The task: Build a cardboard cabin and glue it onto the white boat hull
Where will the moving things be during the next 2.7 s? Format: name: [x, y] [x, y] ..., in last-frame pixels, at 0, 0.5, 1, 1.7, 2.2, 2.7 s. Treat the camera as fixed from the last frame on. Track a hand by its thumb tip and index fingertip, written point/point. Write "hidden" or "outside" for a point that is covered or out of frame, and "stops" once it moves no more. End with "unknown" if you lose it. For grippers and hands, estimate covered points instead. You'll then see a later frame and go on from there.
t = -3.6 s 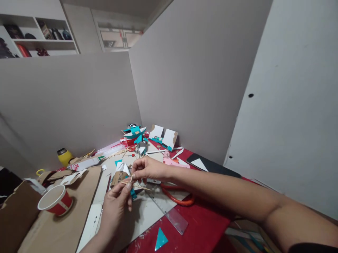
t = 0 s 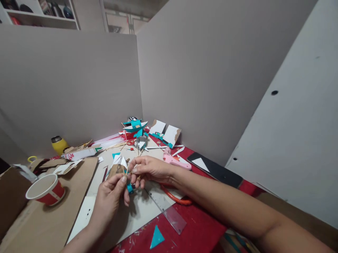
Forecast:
long thin wooden stick: [126, 181] [123, 178] [123, 177] [132, 182] [126, 179] [127, 194]
short thin wooden stick: [127, 171] [127, 167] [127, 170] [136, 174] [140, 174] hidden
left hand: [128, 175]/[132, 183] [126, 175]/[130, 182] [127, 173]/[130, 179] [133, 182]/[136, 185] [127, 177]/[132, 181] [130, 178]/[131, 187]
right hand: [131, 172]/[131, 171] [132, 171]/[131, 174] [133, 176]/[130, 178] [134, 185]/[129, 180] [140, 171]/[139, 175] [138, 171]/[123, 169]

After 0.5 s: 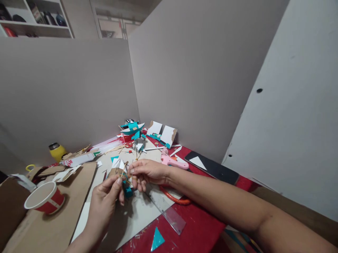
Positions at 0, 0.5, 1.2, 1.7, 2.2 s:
long thin wooden stick: [121, 182] [122, 181] [130, 186] [125, 183] [125, 198]
short thin wooden stick: [125, 171] [125, 174] [134, 177] [138, 177] hidden
left hand: [124, 179]/[128, 186] [124, 177]/[129, 183] [132, 186]/[135, 188] [125, 181]/[130, 185] [128, 182]/[130, 191]
right hand: [130, 175]/[129, 177] [131, 180]/[128, 182] [132, 189]/[128, 184] [138, 174]/[138, 179] [136, 175]/[121, 174]

